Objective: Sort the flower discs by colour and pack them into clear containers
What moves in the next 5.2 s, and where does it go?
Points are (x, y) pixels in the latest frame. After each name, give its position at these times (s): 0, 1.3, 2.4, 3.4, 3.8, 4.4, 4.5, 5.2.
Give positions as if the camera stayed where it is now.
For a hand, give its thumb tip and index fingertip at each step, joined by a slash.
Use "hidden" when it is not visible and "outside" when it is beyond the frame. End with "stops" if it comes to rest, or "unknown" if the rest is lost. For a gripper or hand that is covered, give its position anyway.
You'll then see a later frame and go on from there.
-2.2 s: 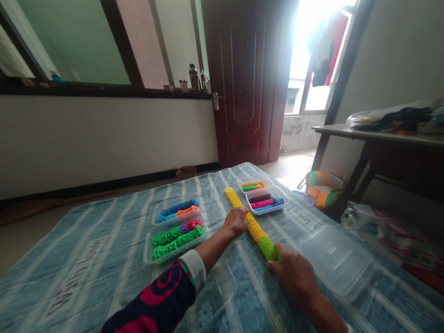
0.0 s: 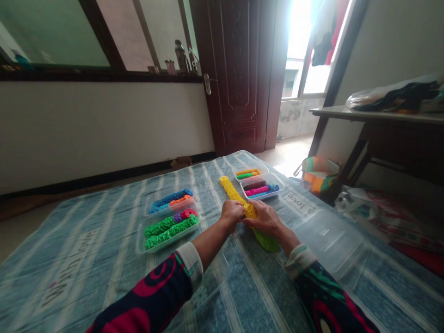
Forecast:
yellow and lime disc stack: (261, 231) (261, 230) (258, 228) (205, 257) (181, 290) (182, 287) (183, 287) (178, 287)
left hand: (246, 212)/(248, 209) (251, 217)/(253, 208) (256, 225)/(259, 216) (204, 249)/(204, 249) (180, 301)/(186, 287) (168, 293)/(170, 303) (166, 291)/(170, 299) (156, 286)/(160, 291)
right hand: (245, 220)/(248, 202) (265, 254)/(268, 234) (257, 236)/(261, 226) (208, 266)/(208, 249) (186, 294)/(187, 278) (197, 292)/(192, 274) (199, 287)/(193, 274) (204, 275)/(198, 274)

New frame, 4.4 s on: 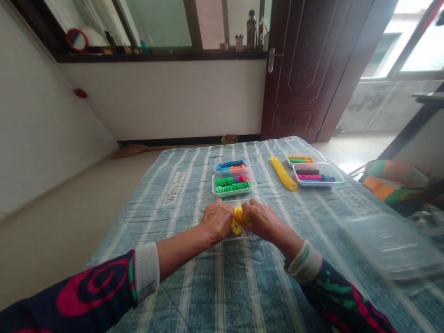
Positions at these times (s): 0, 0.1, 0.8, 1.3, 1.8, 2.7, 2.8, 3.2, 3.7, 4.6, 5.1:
yellow and lime disc stack: (238, 218) (238, 219) (236, 217) (235, 218) (233, 220) (230, 224) (231, 223) (242, 216) (229, 223) (226, 219) (226, 214)
left hand: (230, 218)/(230, 224) (229, 216)/(229, 222) (223, 210)/(224, 215) (222, 228)/(229, 199) (226, 230)/(231, 197) (228, 239)/(233, 200) (228, 238)/(233, 200) (230, 236)/(234, 200) (224, 230)/(229, 201) (221, 223)/(223, 224) (217, 209)/(218, 216)
right hand: (247, 226)/(244, 214) (249, 223)/(245, 214) (254, 217)/(249, 216) (255, 209)/(250, 210) (241, 227)/(238, 230) (238, 224)/(238, 228) (239, 221)/(239, 224) (243, 207)/(244, 210) (238, 233)/(235, 233) (228, 224)/(230, 222) (227, 221)/(228, 216)

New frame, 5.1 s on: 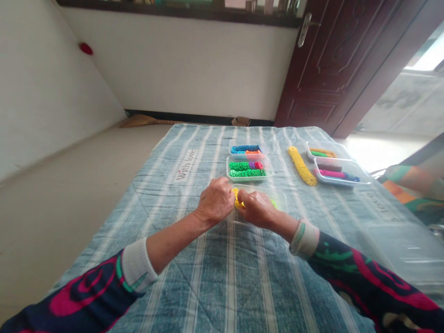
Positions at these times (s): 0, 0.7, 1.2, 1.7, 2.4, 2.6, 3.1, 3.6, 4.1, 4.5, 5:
yellow and lime disc stack: (238, 198) (236, 200) (236, 200) (237, 199) (236, 196) (236, 196) (236, 197) (237, 197) (239, 196) (251, 199) (252, 198)
left hand: (230, 191)/(230, 199) (230, 198)/(234, 198) (238, 205)/(237, 202) (240, 204)/(236, 203) (239, 200)/(235, 198) (241, 202)/(235, 198) (237, 202)/(234, 202) (233, 199)/(234, 198) (234, 201)/(235, 188) (239, 206)/(251, 179) (241, 203)/(250, 181)
right hand: (239, 205)/(239, 201) (240, 203)/(240, 198) (241, 203)/(239, 197) (240, 204)/(237, 195) (242, 204)/(237, 191) (243, 206)/(236, 184) (238, 207)/(236, 195) (244, 204)/(238, 196) (244, 206)/(234, 194) (267, 200)/(260, 196) (267, 218)/(269, 220)

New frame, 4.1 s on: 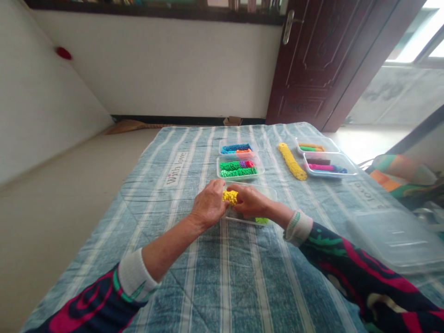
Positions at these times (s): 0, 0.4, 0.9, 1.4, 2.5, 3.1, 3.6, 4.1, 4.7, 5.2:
yellow and lime disc stack: (231, 197) (243, 199) (245, 198) (247, 199) (244, 196) stops
left hand: (226, 202)/(226, 189) (231, 206)/(241, 178) (233, 203)/(241, 181) (233, 202)/(242, 185) (239, 202)/(240, 184) (233, 200)/(238, 179) (274, 150)/(275, 145) (279, 142)/(276, 141) (284, 138)/(279, 139) (288, 147)/(287, 147)
right hand: (236, 207)/(226, 195) (257, 199)/(250, 195) (259, 216)/(261, 219) (263, 209)/(264, 206) (255, 204)/(254, 193) (252, 200)/(251, 192) (291, 178)/(297, 174) stops

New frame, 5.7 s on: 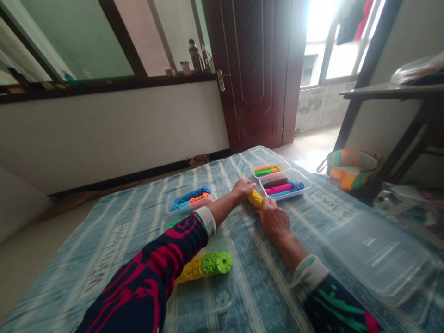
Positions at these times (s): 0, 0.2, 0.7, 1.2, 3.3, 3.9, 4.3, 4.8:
yellow disc stack: (255, 198) (255, 198) (253, 198) (249, 200) (211, 299) (205, 300) stops
left hand: (255, 185)/(254, 190) (254, 190)/(253, 192) (253, 196)/(254, 194) (250, 196)/(250, 193) (175, 307)/(178, 301) (166, 303)/(168, 288) (163, 315)/(175, 303) (176, 307)/(168, 323)
right hand: (258, 210)/(263, 204) (259, 210)/(263, 205) (256, 209)/(258, 202) (253, 207)/(255, 202) (231, 309)/(225, 295) unknown

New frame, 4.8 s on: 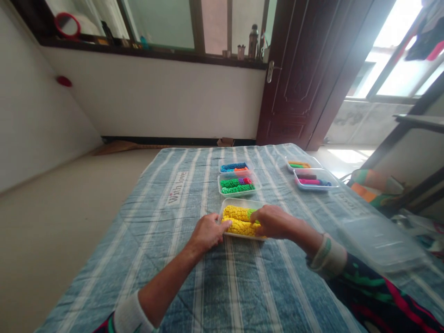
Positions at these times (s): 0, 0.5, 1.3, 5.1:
clear container with orange and green discs: (301, 165) (301, 165) (301, 165) (282, 200)
right hand: (259, 232)/(252, 225) (265, 220)/(255, 218) (267, 204)/(264, 209) (287, 212)/(288, 213)

